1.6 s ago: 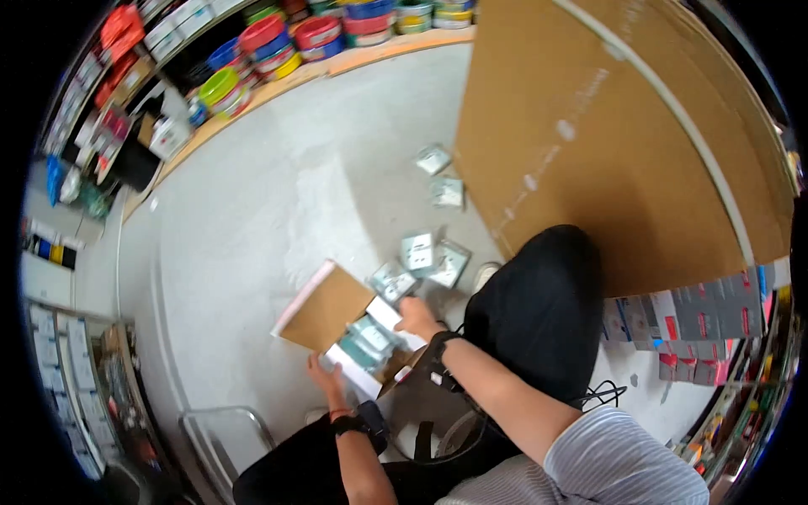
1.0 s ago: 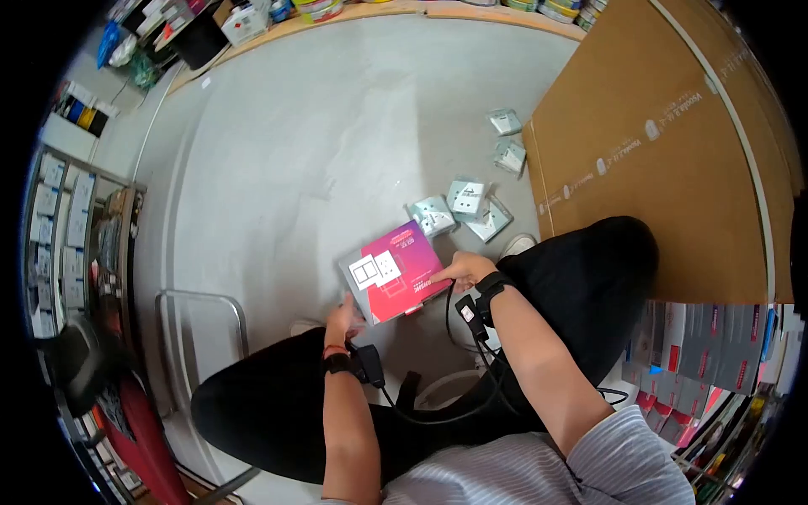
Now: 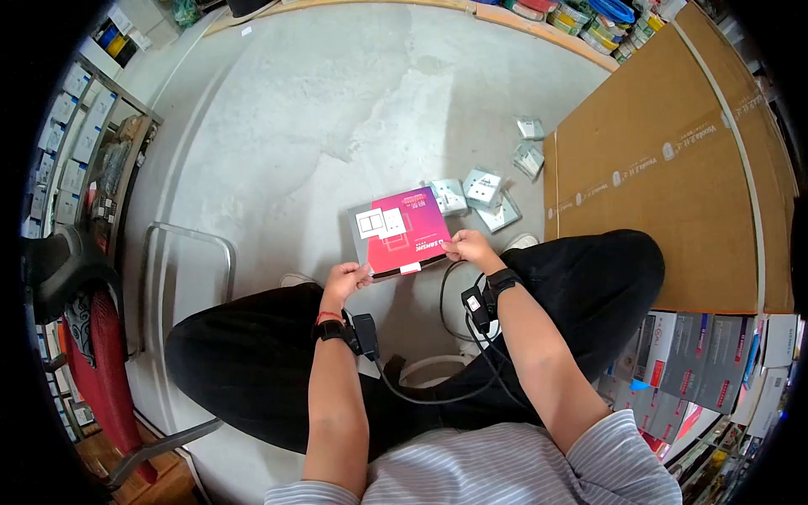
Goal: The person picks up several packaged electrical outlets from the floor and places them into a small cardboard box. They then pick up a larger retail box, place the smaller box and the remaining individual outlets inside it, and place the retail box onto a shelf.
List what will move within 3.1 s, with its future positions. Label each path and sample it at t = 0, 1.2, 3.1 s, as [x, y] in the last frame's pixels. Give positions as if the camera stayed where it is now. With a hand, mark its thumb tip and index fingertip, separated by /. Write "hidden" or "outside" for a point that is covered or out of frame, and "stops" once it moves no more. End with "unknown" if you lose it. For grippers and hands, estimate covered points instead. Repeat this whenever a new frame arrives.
right hand: [442, 245]/[453, 247] [428, 256]/[440, 273] unknown

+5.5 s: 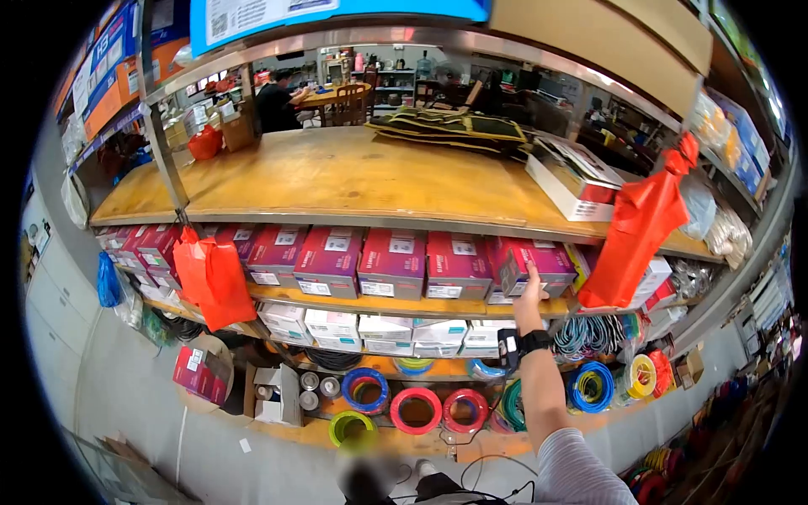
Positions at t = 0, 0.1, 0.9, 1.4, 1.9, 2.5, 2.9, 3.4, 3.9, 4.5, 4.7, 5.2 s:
pink and gray Sanshe S5 outlet box: [393, 263] [393, 263] [393, 263] [393, 263] [394, 261] [400, 263] [405, 262] [398, 272] [397, 293] [407, 361] [448, 474] hidden

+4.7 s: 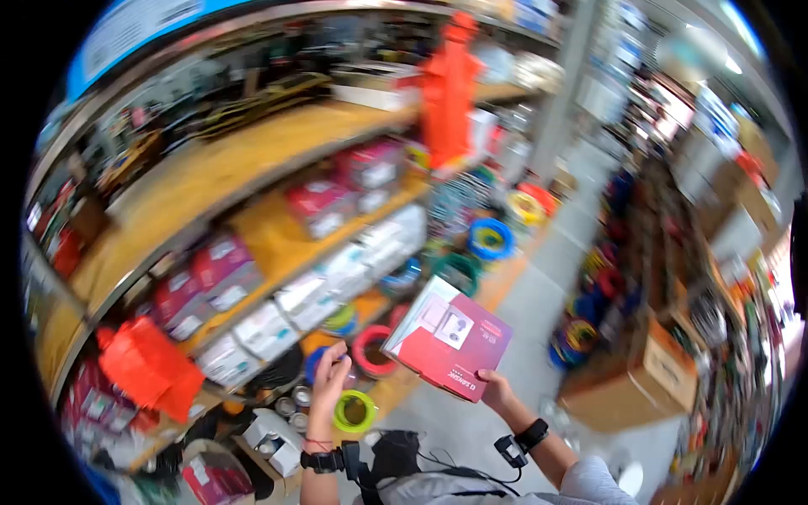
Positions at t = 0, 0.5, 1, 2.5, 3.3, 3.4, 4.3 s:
pink and gray Sanshe S5 outlet box: [447, 338] [650, 487] outside [710, 457] [703, 459] [702, 459] [696, 403]
left hand: [348, 362]/[346, 350] [631, 470]/[619, 458] outside [679, 421]/[673, 430] [672, 418]/[671, 423] [672, 419]/[670, 424] [674, 418]/[664, 417]
right hand: [479, 373]/[467, 362] outside/[642, 502] outside unknown

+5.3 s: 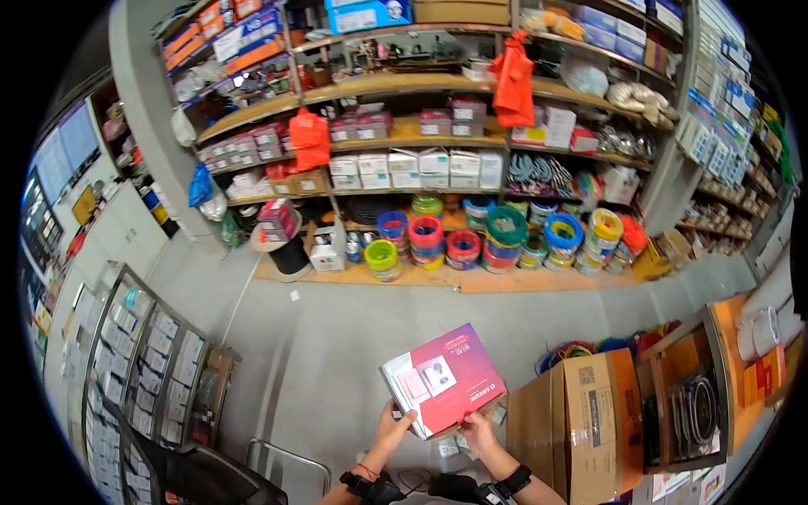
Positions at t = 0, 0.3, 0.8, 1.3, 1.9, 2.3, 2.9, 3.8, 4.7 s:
pink and gray Sanshe S5 outlet box: [443, 380] [396, 388] [370, 387] [334, 390] [350, 402] [387, 417] [405, 437] stops
left hand: [413, 412]/[402, 402] [365, 425]/[357, 411] [325, 419]/[328, 397] [291, 422]/[301, 400] [305, 431]/[320, 416] [356, 440]/[361, 434] [387, 449]/[389, 449] [410, 456]/[412, 443] [391, 440]/[391, 435]
right hand: [464, 419]/[476, 403] [426, 426]/[428, 413] [394, 435]/[400, 418] [345, 442]/[362, 416] [363, 449]/[371, 431] [405, 447]/[407, 440] [412, 452]/[414, 448] [416, 455]/[419, 452] [413, 457]/[410, 451]

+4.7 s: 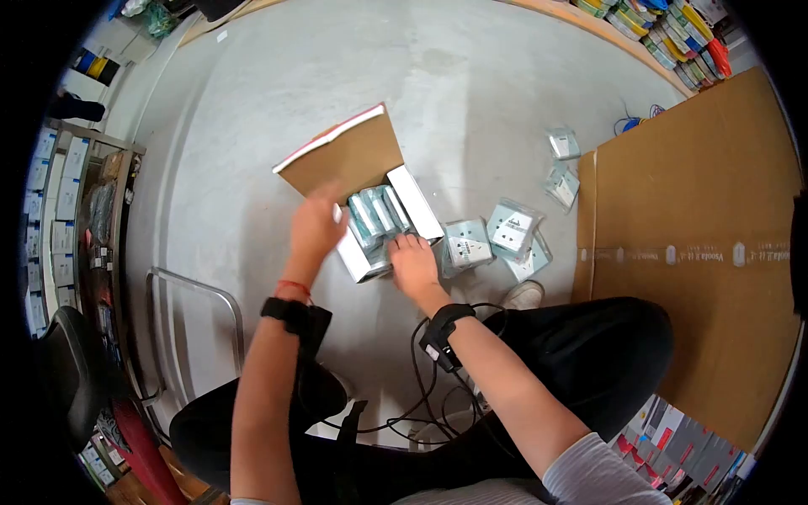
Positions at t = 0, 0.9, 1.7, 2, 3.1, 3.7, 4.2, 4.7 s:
pink and gray Sanshe S5 outlet box: [383, 223] [381, 232] [371, 260] stops
left hand: [340, 210]/[341, 192] [351, 269]/[324, 239] [308, 226]/[305, 207] [333, 218]/[324, 199] [309, 282]/[304, 276] [335, 289]/[324, 263] [334, 290]/[340, 267] [341, 299]/[349, 274]
right hand: [399, 265]/[393, 248] [442, 223]/[432, 200] [385, 286]/[380, 277] [379, 295]/[377, 287] [410, 241]/[422, 222] [397, 275]/[386, 265] [387, 274]/[368, 264] [385, 265]/[378, 256]

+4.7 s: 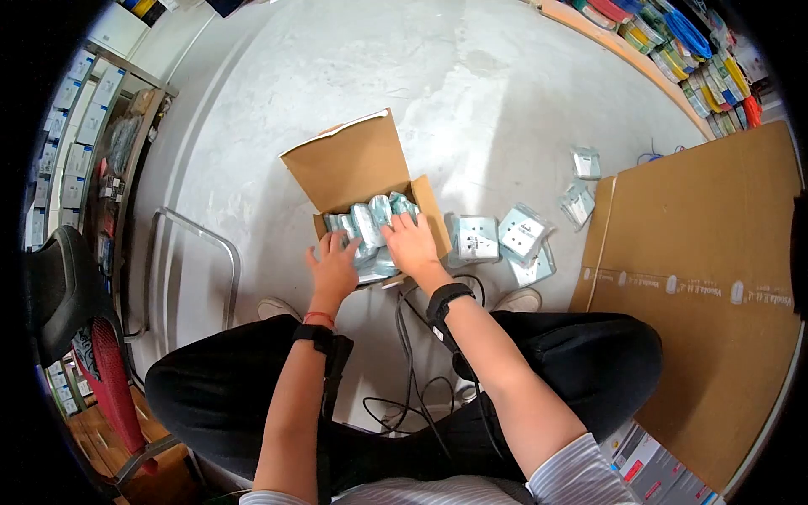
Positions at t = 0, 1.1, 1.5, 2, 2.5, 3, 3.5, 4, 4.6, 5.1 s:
white outlet in plastic wrapper: hidden [526, 232] [497, 240] [497, 240] [497, 240] [497, 240] [497, 240] hidden hidden hidden
white outlet in plastic wrapper: hidden hidden hidden hidden [364, 225] [360, 228] [441, 189] [494, 249] stops
left hand: [345, 266]/[357, 243] [357, 261]/[351, 250] [381, 275]/[376, 236] [370, 279]/[373, 271] [349, 267]/[350, 254] [360, 282]/[360, 275] [349, 264]/[353, 261] [361, 275]/[369, 265] [349, 308]/[361, 296] [349, 313]/[360, 296]
right hand: [395, 241]/[389, 231] [488, 218]/[496, 207] [434, 196]/[434, 191] [382, 255]/[362, 246] [385, 250]/[369, 236] [370, 250]/[369, 244] [453, 169]/[461, 168] [479, 219]/[481, 212] [398, 255]/[400, 255] [401, 262]/[400, 255]

